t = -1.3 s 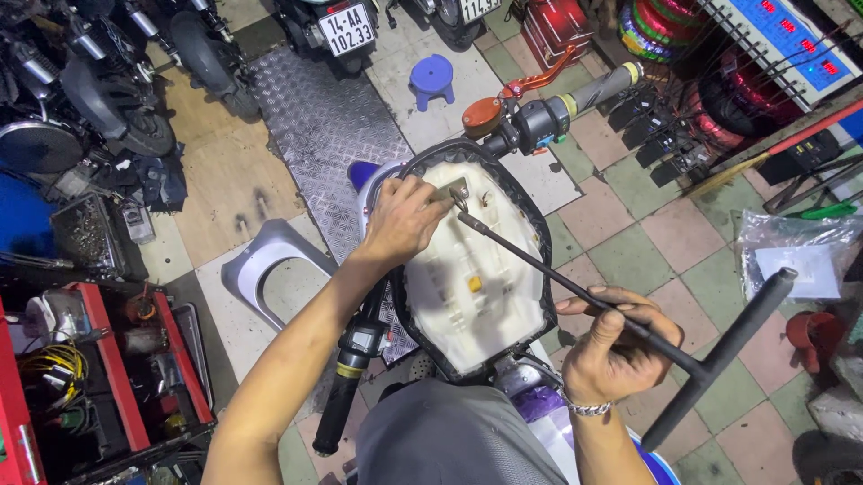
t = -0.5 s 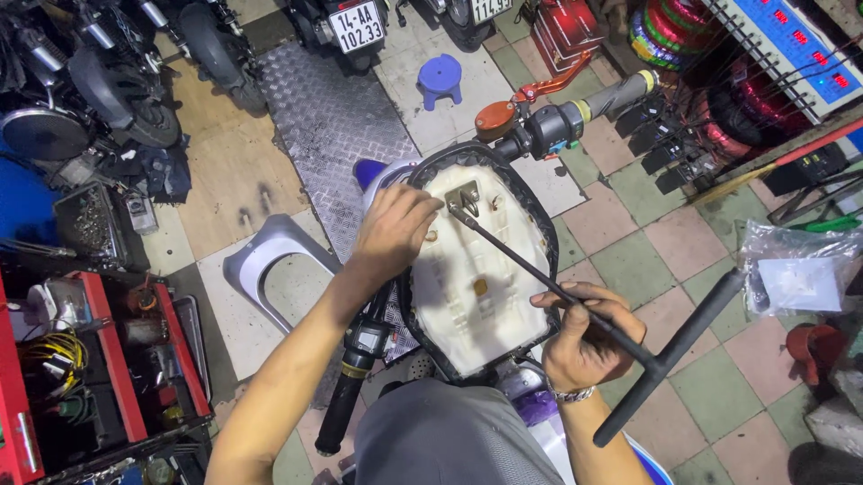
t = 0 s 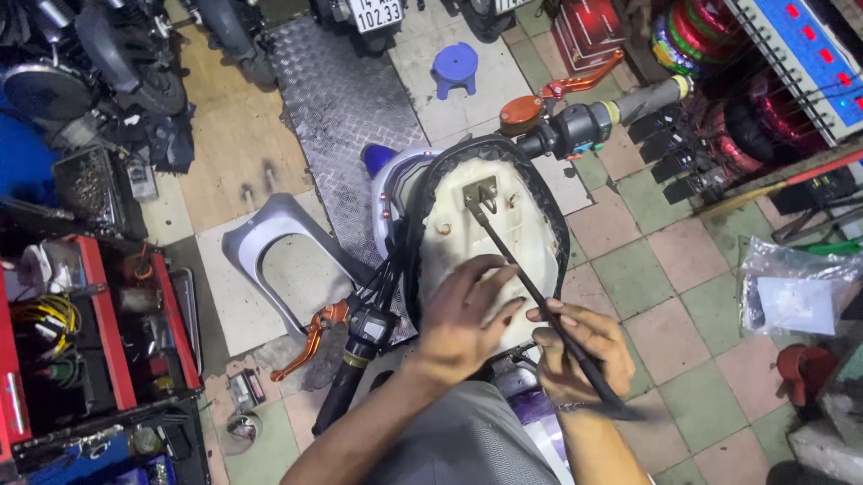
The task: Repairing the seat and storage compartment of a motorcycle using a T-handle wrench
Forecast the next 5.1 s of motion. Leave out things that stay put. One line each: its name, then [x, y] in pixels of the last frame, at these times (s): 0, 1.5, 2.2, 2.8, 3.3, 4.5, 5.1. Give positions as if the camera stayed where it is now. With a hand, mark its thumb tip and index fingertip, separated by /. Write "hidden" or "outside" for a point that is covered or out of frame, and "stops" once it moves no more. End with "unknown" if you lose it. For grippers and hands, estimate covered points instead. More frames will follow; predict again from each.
black T-handle wrench: [542, 304] [532, 314] [533, 308] [554, 309] [584, 291] [585, 291] [565, 284]
left hand: [522, 301]/[511, 266] [534, 278]/[528, 274] [522, 294]/[529, 268] [544, 297]/[554, 285] [570, 271]/[578, 265] [552, 286]/[537, 251] [578, 311]/[591, 294]
right hand: [550, 331]/[567, 323] [535, 367]/[599, 312] [531, 436]/[566, 429] [682, 405]/[660, 454] [674, 404]/[658, 404] [692, 352]/[671, 376] [596, 346]/[608, 331]

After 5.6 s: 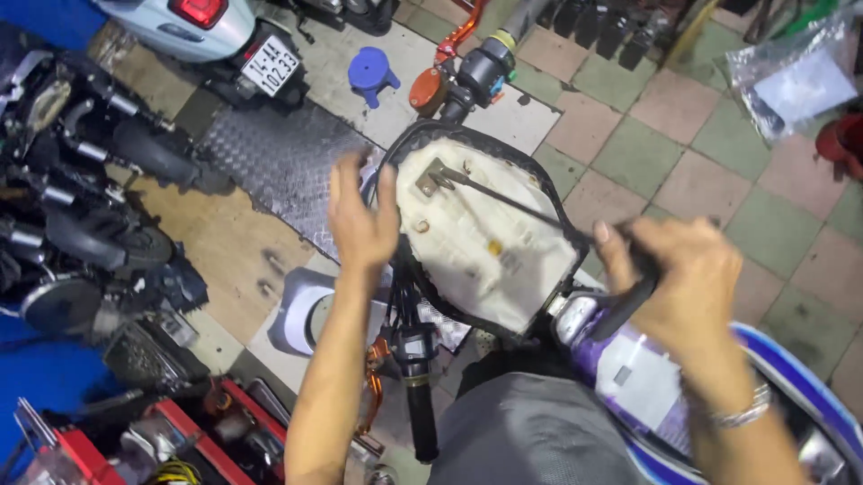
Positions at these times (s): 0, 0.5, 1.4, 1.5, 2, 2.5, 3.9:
black T-handle wrench: [553, 222] [698, 415] outside outside outside outside [544, 294]
black motorcycle seat with white underside: [483, 229] [564, 271] [760, 443] [778, 452] [799, 456] outside [479, 232]
left hand: [389, 174]/[375, 152] [538, 269]/[523, 201] outside outside outside outside [497, 269]/[509, 255]

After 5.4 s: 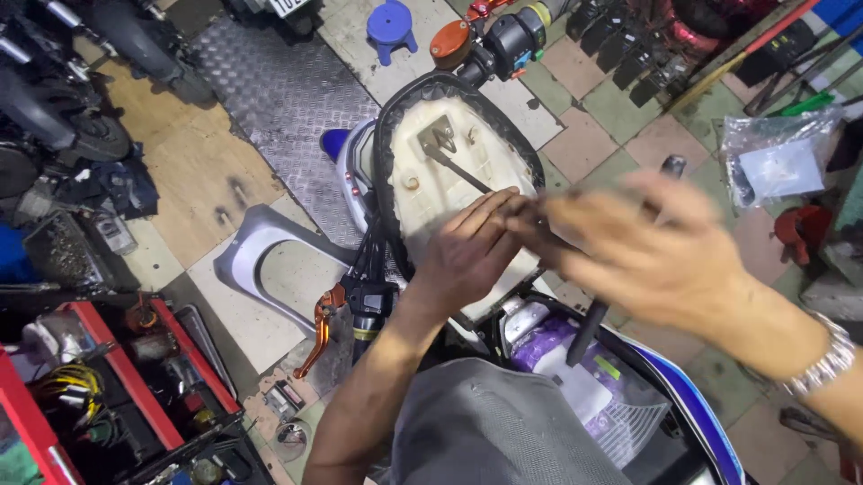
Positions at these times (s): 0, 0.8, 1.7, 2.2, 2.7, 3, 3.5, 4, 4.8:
black T-handle wrench: [519, 216] [526, 225] [539, 225] [566, 207] [552, 198] stops
left hand: [511, 239]/[533, 207] [507, 213]/[514, 201] [437, 145]/[433, 148] [441, 178]/[434, 169] [520, 183]/[526, 162] [507, 182]/[520, 164] [523, 200]/[539, 182] [523, 173]/[520, 186] [519, 185]/[525, 159]
right hand: [588, 246]/[574, 224] [536, 244]/[560, 217] [531, 226]/[531, 217] [574, 208]/[571, 201] [549, 208]/[560, 188] [678, 232]/[640, 223] [610, 257]/[566, 229] [541, 229]/[593, 181] [565, 208]/[572, 193]

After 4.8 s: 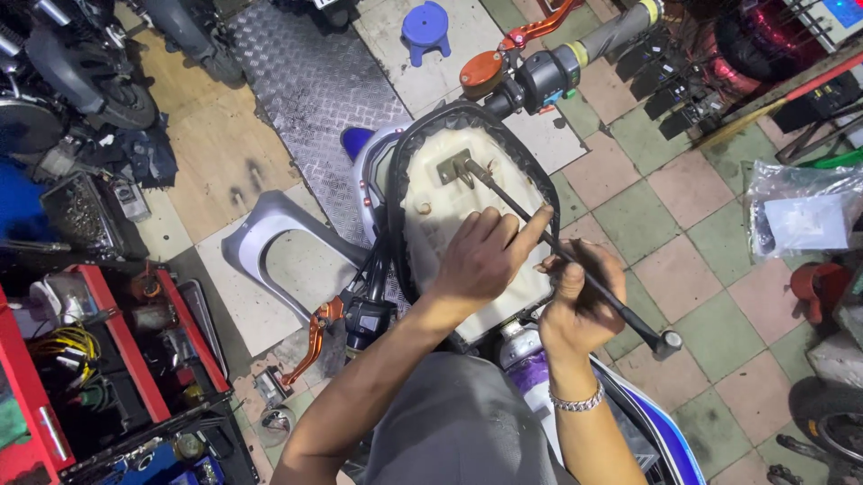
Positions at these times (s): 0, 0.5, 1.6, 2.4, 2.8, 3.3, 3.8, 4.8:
black T-handle wrench: [561, 253] [547, 256] [562, 260] [558, 256] [566, 248] [580, 334] [570, 324] [544, 315]
left hand: [532, 235]/[542, 209] [535, 251]/[547, 219] [458, 184]/[445, 152] [454, 157]/[445, 174] [458, 159]/[448, 173] [463, 303]/[468, 303] [447, 224]/[439, 210] [446, 227]/[444, 191]
right hand: [576, 263]/[586, 247] [557, 278]/[582, 252] [592, 310]/[604, 282] [575, 348]/[619, 359] [610, 326]/[591, 319] [679, 394]/[641, 358] [674, 407]/[638, 367] [609, 391]/[598, 361]

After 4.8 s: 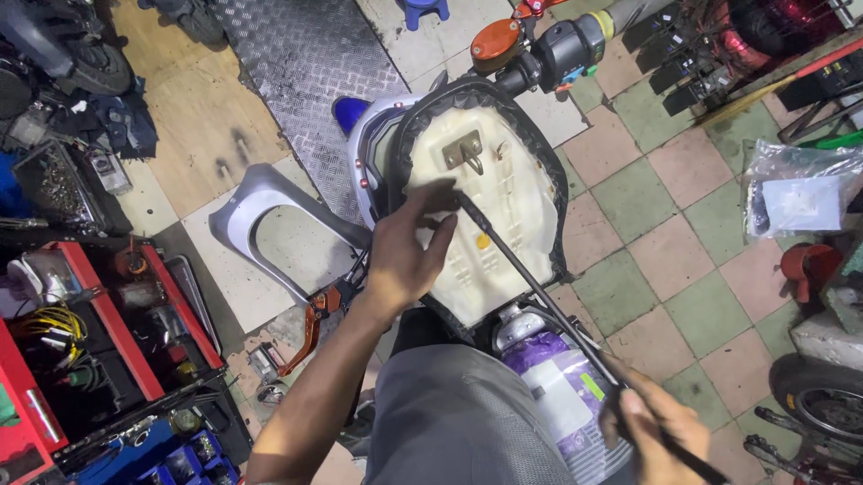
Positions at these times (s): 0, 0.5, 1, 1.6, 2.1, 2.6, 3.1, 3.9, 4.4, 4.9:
black T-handle wrench: [556, 311] [530, 293] [536, 277] [539, 290] [546, 279] [547, 282] [543, 273] [537, 275] stops
left hand: [455, 218]/[453, 179] [468, 216]/[448, 159] [476, 234]/[466, 201] [524, 238]/[525, 245] [528, 231]/[534, 233] [521, 237]/[534, 209] [507, 226]/[516, 219] [510, 227]/[519, 226] [509, 219]/[516, 235] [510, 228]/[518, 227]
right hand: [623, 393]/[611, 360] [571, 358]/[555, 323] [595, 349]/[562, 313] [552, 311]/[566, 298] [547, 300]/[554, 290] [554, 299]/[564, 281] [540, 301]/[555, 296] [532, 295]/[539, 295] [528, 294]/[537, 289] [536, 340]/[564, 299]

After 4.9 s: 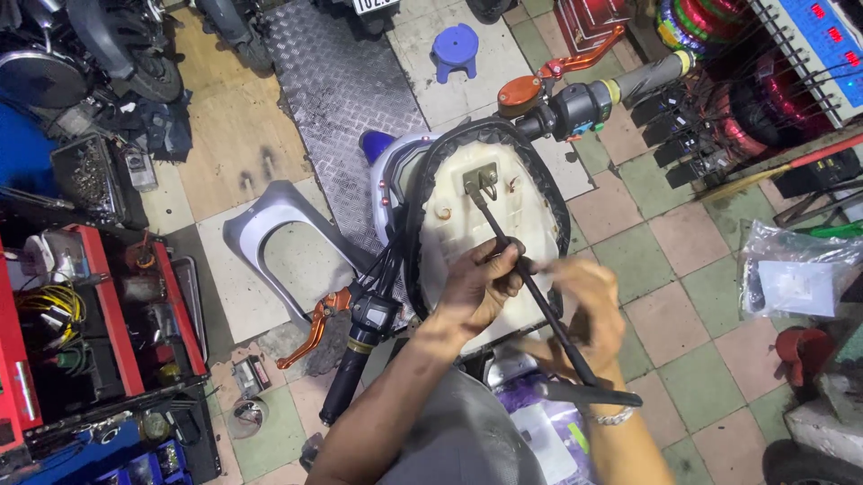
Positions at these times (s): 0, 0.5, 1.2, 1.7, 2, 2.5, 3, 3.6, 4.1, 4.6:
black T-handle wrench: [533, 290] [531, 290] [549, 294] outside outside outside outside outside outside outside
black motorcycle seat with white underside: [487, 236] [487, 236] [487, 236] [490, 261] [576, 385] outside outside outside outside outside
left hand: [513, 249]/[519, 249] [516, 254]/[517, 260] [521, 249]/[512, 265] [483, 201]/[472, 174] outside outside outside outside outside outside
right hand: [526, 334]/[554, 297] [567, 376]/[535, 357] [575, 337]/[606, 391] outside outside outside outside outside outside outside

